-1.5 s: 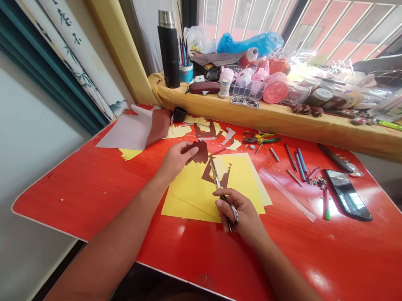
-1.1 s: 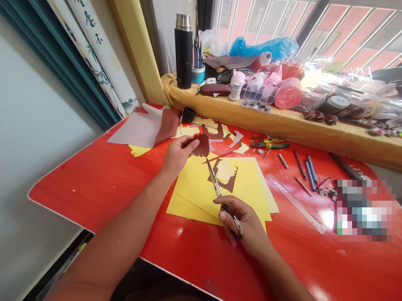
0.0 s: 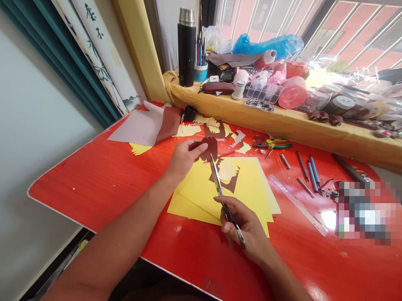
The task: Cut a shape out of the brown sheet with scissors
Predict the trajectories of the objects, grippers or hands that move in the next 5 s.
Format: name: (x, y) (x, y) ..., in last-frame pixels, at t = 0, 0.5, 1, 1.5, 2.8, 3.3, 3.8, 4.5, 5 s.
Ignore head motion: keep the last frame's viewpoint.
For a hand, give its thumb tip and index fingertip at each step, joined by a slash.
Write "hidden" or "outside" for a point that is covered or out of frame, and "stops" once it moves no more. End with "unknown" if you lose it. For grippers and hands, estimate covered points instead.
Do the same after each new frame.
metal scissors: (224, 200) (225, 199) (225, 199) (226, 199) (226, 199) (226, 199) (227, 198) (225, 197) (236, 191)
left hand: (211, 144)/(206, 146) (214, 146)/(209, 149) (216, 147)/(211, 151) (216, 148)/(211, 151) (215, 148)/(210, 150) (214, 147)/(210, 152) (216, 149)/(211, 152) (213, 148)/(206, 151) (214, 149)/(206, 149)
right hand: (220, 220)/(212, 201) (220, 218)/(213, 200) (222, 217)/(213, 199) (221, 217)/(214, 200) (219, 215)/(215, 202) (218, 214)/(215, 201) (220, 215)/(216, 201) (217, 215)/(213, 202) (226, 205)/(222, 198)

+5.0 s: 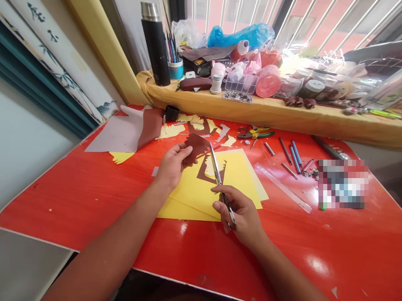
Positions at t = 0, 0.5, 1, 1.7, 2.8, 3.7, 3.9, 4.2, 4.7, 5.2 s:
brown paper cutout with jagged edges: (197, 148) (187, 146) (213, 164) (225, 181) (220, 181) (221, 183) (221, 184) (222, 186) (217, 179) (215, 180)
metal scissors: (221, 186) (211, 193) (236, 181) (238, 182) (238, 183) (238, 185) (239, 185) (238, 185) (245, 184) (237, 184)
left hand: (195, 146)/(189, 148) (186, 144)/(181, 145) (214, 161)/(208, 157) (231, 182)/(225, 176) (226, 173)/(216, 173) (227, 176)/(218, 176) (228, 177)/(219, 177) (230, 181)/(223, 184) (222, 169)/(215, 170) (223, 169)/(215, 170)
right hand: (211, 201)/(210, 194) (202, 214)/(199, 205) (227, 182)/(224, 183) (229, 183)/(227, 186) (230, 181)/(228, 184) (231, 181)/(230, 185) (232, 181)/(231, 185) (232, 182)/(231, 185) (244, 175)/(243, 182) (234, 179)/(229, 181)

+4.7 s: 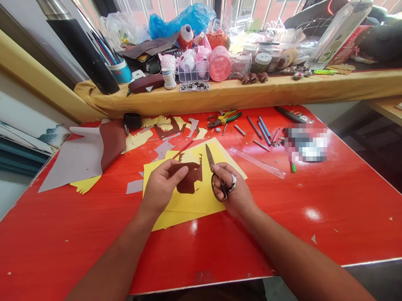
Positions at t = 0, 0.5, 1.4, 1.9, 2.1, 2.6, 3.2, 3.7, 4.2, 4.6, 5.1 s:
brown paper cutout with jagged edges: (188, 177) (187, 178) (195, 195) (180, 176) (179, 176) (178, 171) (173, 169) (171, 170) (170, 170) (167, 173) (168, 173)
metal scissors: (215, 173) (208, 175) (208, 177) (203, 174) (199, 176) (195, 182) (191, 186) (190, 187) stops
left hand: (189, 166)/(186, 168) (190, 166)/(186, 168) (201, 181)/(199, 188) (179, 161)/(176, 157) (178, 162)/(177, 157) (175, 159)/(170, 156) (169, 155)/(165, 157) (167, 155)/(164, 156) (168, 155)/(166, 157) (169, 157)/(167, 158) (169, 156)/(167, 161)
right hand: (211, 165)/(215, 172) (202, 173)/(202, 174) (198, 177)/(203, 181) (193, 187)/(192, 185) (189, 192)/(189, 189) (184, 198)/(184, 192) (182, 211)/(180, 198) (180, 213)/(179, 199) (179, 213)/(181, 201) stops

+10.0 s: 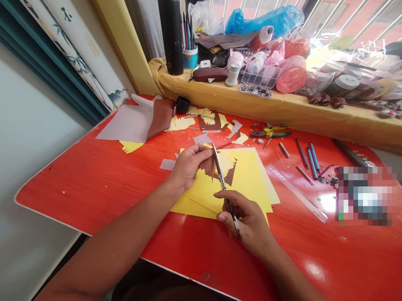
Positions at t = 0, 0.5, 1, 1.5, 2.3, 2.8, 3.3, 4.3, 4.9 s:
brown paper cutout with jagged edges: (208, 166) (207, 164) (208, 166) (208, 167) (207, 169) (205, 168) hidden (208, 169) (199, 170)
right hand: (214, 209)/(212, 200) (213, 212)/(210, 201) (214, 210)/(211, 201) (214, 211)/(212, 201) (218, 211)/(215, 202) (219, 215)/(213, 202) (216, 213)/(213, 203) (217, 212)/(214, 201) (216, 216)/(213, 204)

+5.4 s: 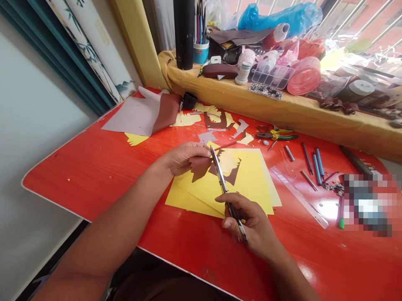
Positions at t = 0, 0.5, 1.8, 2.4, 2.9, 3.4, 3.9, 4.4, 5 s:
brown paper cutout with jagged edges: (200, 166) (201, 167) (227, 176) (232, 178) stops
metal scissors: (226, 193) (225, 194) (249, 182) (253, 183) (254, 184) (253, 184) (252, 184) stops
left hand: (214, 154)/(204, 157) (214, 156)/(205, 158) (229, 160)/(222, 160) (234, 164)/(226, 162) (238, 175)/(233, 168) (238, 174)/(233, 168) (236, 175)/(231, 166) (235, 175)/(234, 164) (231, 175)/(228, 167)
right hand: (221, 216)/(214, 204) (219, 217)/(214, 205) (243, 182)/(236, 178) (245, 182)/(245, 188) (246, 181)/(245, 187) (246, 181)/(245, 187) (245, 181)/(245, 187) (244, 182)/(243, 188) (243, 182)/(241, 188)

